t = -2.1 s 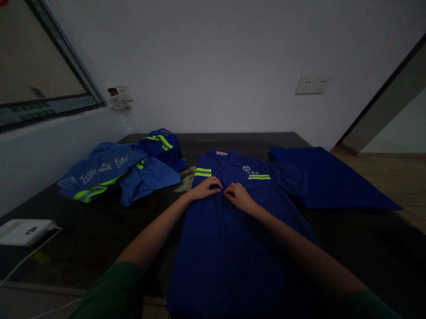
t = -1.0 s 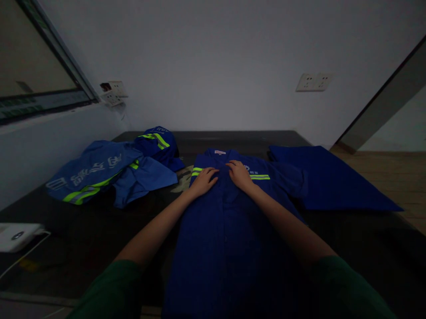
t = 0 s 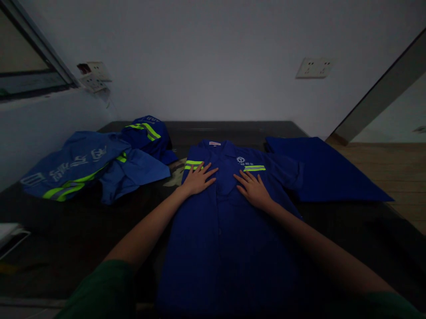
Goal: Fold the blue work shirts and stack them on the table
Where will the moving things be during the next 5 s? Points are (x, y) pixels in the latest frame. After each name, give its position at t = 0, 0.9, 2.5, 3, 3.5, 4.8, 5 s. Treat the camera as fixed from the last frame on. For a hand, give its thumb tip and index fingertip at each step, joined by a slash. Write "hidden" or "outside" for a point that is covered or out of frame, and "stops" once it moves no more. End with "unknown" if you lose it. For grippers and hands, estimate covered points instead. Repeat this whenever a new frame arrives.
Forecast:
dark blue work shirt with neon stripes: (225, 213) (225, 213) (227, 214) (222, 216) (217, 223) (213, 217) (213, 217)
left hand: (215, 179)/(218, 169) (215, 191)/(222, 181) (284, 161)/(294, 157) (219, 145)/(217, 134) (206, 149)/(212, 135) unknown
right hand: (237, 187)/(234, 175) (238, 173)/(235, 165) unknown

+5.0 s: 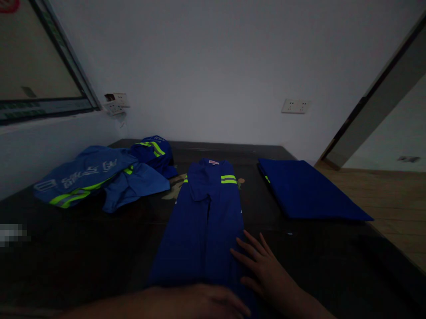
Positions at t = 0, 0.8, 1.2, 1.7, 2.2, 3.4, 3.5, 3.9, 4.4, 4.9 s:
dark blue work shirt with neon stripes: (206, 228) (208, 211) (209, 210) (207, 199) (207, 212) (207, 218) stops
right hand: (242, 276)/(230, 251) (226, 164)/(225, 164) (226, 163)/(227, 165) (221, 165)/(219, 166) (216, 197)/(214, 200) (212, 198)/(211, 195) (212, 198)/(211, 196) (210, 197)/(204, 187) (206, 194)/(201, 185) (207, 184)/(203, 176)

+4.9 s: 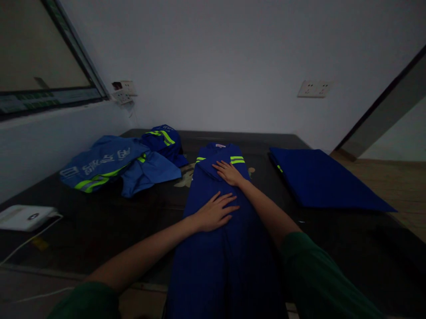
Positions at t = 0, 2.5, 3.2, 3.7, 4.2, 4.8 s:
dark blue work shirt with neon stripes: (223, 204) (239, 199) (233, 204) stops
left hand: (231, 221)/(241, 211) (211, 158)/(211, 157) (203, 167)/(198, 167) (201, 165)/(195, 166) (216, 174)/(217, 166) (209, 178)/(206, 168)
right hand: (218, 173)/(213, 166) (256, 154)/(255, 151) (250, 169)/(251, 162) (247, 170)/(248, 164) (234, 172)/(234, 165) (244, 180)/(243, 171)

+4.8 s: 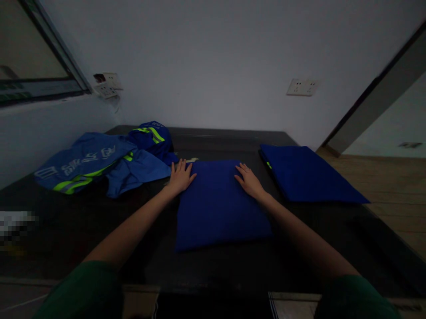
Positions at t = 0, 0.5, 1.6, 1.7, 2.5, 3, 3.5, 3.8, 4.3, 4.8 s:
dark blue work shirt with neon stripes: (220, 200) (220, 200) (220, 200) (220, 200) (220, 200) (220, 200) (220, 200) (220, 200) (220, 207) (229, 202)
left hand: (200, 174)/(197, 164) (194, 197)/(194, 183) (187, 225)/(190, 209) (187, 225)/(191, 209) (223, 232)/(228, 212) (197, 246)/(207, 216) (218, 249)/(225, 217) (187, 193)/(189, 184) (193, 180)/(193, 180) (200, 176)/(203, 174)
right hand: (234, 176)/(234, 168) (245, 199)/(244, 187) (265, 227)/(263, 220) (264, 228)/(262, 222) (226, 222)/(221, 203) (241, 227)/(237, 207) (227, 244)/(222, 214) (251, 207)/(246, 197) (256, 212)/(254, 194) (263, 208)/(259, 182)

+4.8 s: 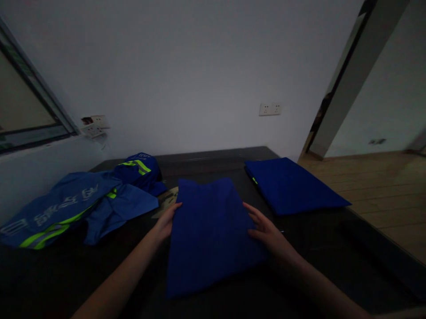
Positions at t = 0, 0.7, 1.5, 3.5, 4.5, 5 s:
dark blue work shirt with neon stripes: (212, 230) (302, 178) (290, 180) (298, 184) stops
light blue work shirt with neon stripes: (79, 207) (79, 207) (79, 207) (93, 206) (193, 237) (191, 249)
left hand: (185, 204)/(189, 201) (266, 161)/(264, 153) (262, 178)/(260, 169) (64, 183)/(71, 176) (173, 192)/(172, 193) (188, 240)/(189, 230)
right hand: (247, 231)/(241, 202) (338, 177)/(332, 160) (325, 187)/(319, 183) (243, 258)/(233, 242) unknown

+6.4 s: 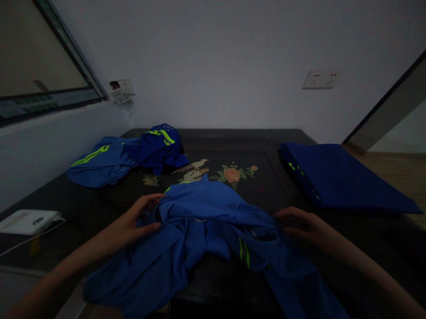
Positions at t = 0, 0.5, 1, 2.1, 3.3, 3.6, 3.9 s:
light blue work shirt with neon stripes: (206, 229) (208, 230) (206, 238) hidden (222, 228) (223, 233) (223, 233)
left hand: (160, 223)/(164, 197) (166, 208)/(163, 208) (176, 159)/(175, 160) outside/(26, 14) unknown
right hand: (282, 227)/(275, 217) (273, 224)/(270, 222) (289, 184)/(283, 184) unknown

